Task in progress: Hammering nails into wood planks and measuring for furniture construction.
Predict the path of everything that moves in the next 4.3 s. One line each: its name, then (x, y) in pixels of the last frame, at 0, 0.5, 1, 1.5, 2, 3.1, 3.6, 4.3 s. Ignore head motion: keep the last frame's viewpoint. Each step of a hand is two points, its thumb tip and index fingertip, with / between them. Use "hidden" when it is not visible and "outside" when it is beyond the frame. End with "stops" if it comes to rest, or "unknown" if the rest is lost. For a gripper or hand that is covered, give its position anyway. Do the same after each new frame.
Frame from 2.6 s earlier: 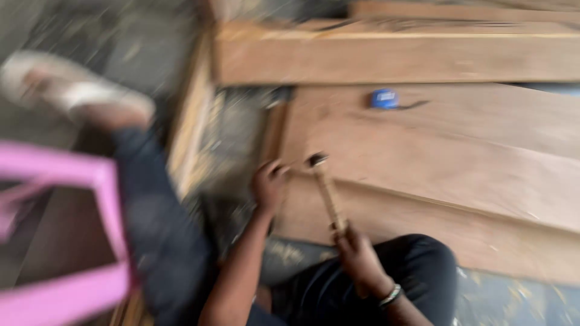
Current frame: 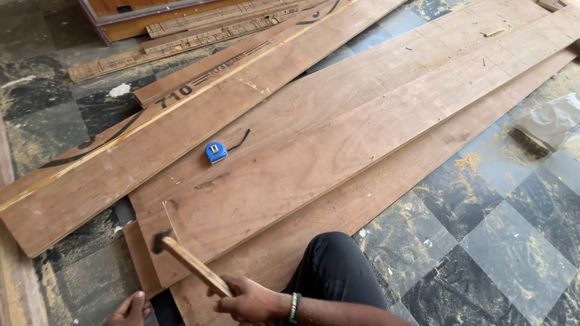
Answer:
wooden-handled hammer: (190, 263) (186, 248) (192, 252) (232, 276) (206, 285) (208, 266) (205, 273) (199, 285)
small metal nail: hidden hidden hidden hidden (157, 275) (148, 304) (133, 287) (138, 276)
right hand: (215, 308)/(211, 297) (216, 284)/(207, 276) (222, 287)/(211, 280) (247, 296)/(241, 297) (216, 307)/(215, 305) (217, 293)/(213, 293) (214, 297)/(208, 295) (211, 310)/(203, 309)

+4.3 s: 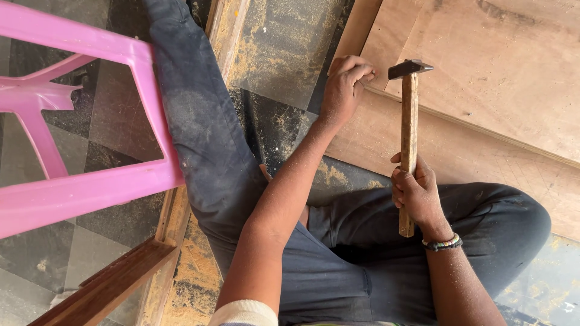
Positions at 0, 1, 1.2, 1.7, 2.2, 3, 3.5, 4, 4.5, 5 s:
wooden-handled hammer: (409, 140) (417, 129) (418, 136) (417, 138) (398, 142) (480, 138) (432, 128) (398, 133) (405, 138) (392, 152)
small metal nail: (373, 75) (359, 80) (357, 82) (350, 86) stops
left hand: (371, 75)/(371, 72) (375, 76)/(373, 72) (374, 78)/(372, 74) (366, 87)/(348, 71) (371, 91)/(352, 76) (368, 92)/(352, 79) (366, 92)/(350, 81) (364, 92)/(349, 80) (364, 97)/(347, 90) (361, 101)/(345, 92)
right hand: (396, 172)/(391, 161) (407, 173)/(405, 159) (404, 174)/(399, 166) (401, 168)/(399, 157) (390, 168)/(388, 163) (415, 166)/(415, 162) (392, 166)/(394, 168) (424, 168)/(423, 164) (412, 173)/(408, 171) (397, 178)/(395, 168)

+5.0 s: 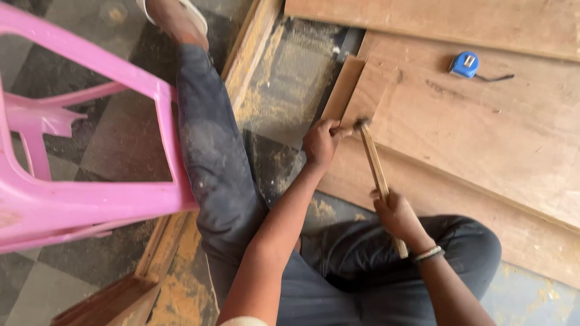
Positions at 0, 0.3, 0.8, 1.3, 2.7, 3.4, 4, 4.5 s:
wooden-handled hammer: (379, 178) (507, 182) (406, 154) (415, 153) (489, 139) (492, 124) (386, 163) (382, 189)
left hand: (350, 135)/(337, 126) (346, 134)/(335, 128) (342, 131)/(332, 124) (350, 119)/(331, 107) (341, 128)/(309, 112) (341, 129)/(309, 111) (339, 129)/(313, 114) (332, 126)/(312, 117)
right hand: (384, 201)/(382, 193) (439, 190)/(433, 173) (387, 195)/(381, 185) (402, 171)/(396, 158) (436, 163)/(431, 152) (428, 120)/(421, 121) (381, 175)/(377, 178) (377, 196)/(377, 201)

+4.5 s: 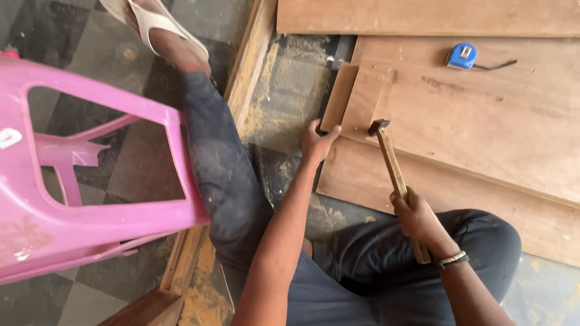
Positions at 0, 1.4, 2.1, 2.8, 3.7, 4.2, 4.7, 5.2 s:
wooden-handled hammer: (397, 181) (385, 181) (377, 173) (407, 162) (403, 142) (392, 107) (396, 125) (401, 111)
left hand: (340, 123)/(320, 115) (324, 126)/(316, 119) (320, 139)/(319, 120) (318, 140)/(316, 121) (356, 129)/(332, 114) (354, 130)/(330, 114) (356, 128)/(331, 112) (353, 107)/(331, 105)
right hand: (392, 188)/(393, 194) (381, 196)/(378, 196) (375, 193)/(375, 192) (399, 194)/(394, 190) (393, 165)/(389, 164) (384, 127)/(384, 130) (389, 146)/(387, 150) (395, 127)/(389, 138)

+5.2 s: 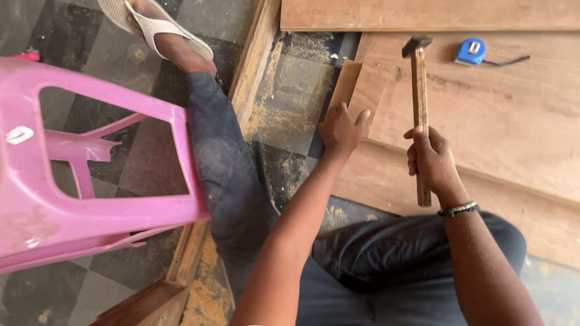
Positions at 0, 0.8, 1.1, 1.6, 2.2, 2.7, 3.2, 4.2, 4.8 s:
wooden-handled hammer: (420, 116) (409, 115) (404, 130) (419, 121) (414, 124) (412, 119) (407, 114) (417, 107) (418, 103)
left hand: (368, 111)/(344, 109) (354, 71)/(349, 86) (354, 71)/(347, 85) (379, 93)/(344, 87) (375, 91)/(345, 87) (380, 93)/(351, 91) (382, 89)/(350, 87) (379, 100)/(341, 83) (365, 134)/(347, 97)
right hand: (414, 133)/(407, 144) (399, 134)/(399, 144) (397, 140)/(398, 151) (411, 131)/(406, 136) (403, 134)/(400, 140) (401, 132)/(398, 136) (397, 126)/(396, 131) (408, 118)/(405, 128) (408, 116)/(405, 123)

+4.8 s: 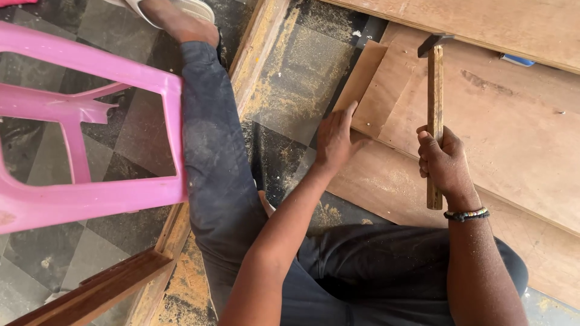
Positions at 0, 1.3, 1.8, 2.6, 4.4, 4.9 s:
wooden-handled hammer: (435, 116) (400, 177) (400, 181) (406, 191) outside outside
left hand: (372, 144)/(354, 102) (358, 142)/(353, 116) (360, 145)/(351, 116) (371, 122)/(355, 125) unknown
right hand: (422, 131)/(418, 137) (393, 201)/(391, 197) (393, 200)/(390, 199) (401, 212)/(399, 208) outside outside

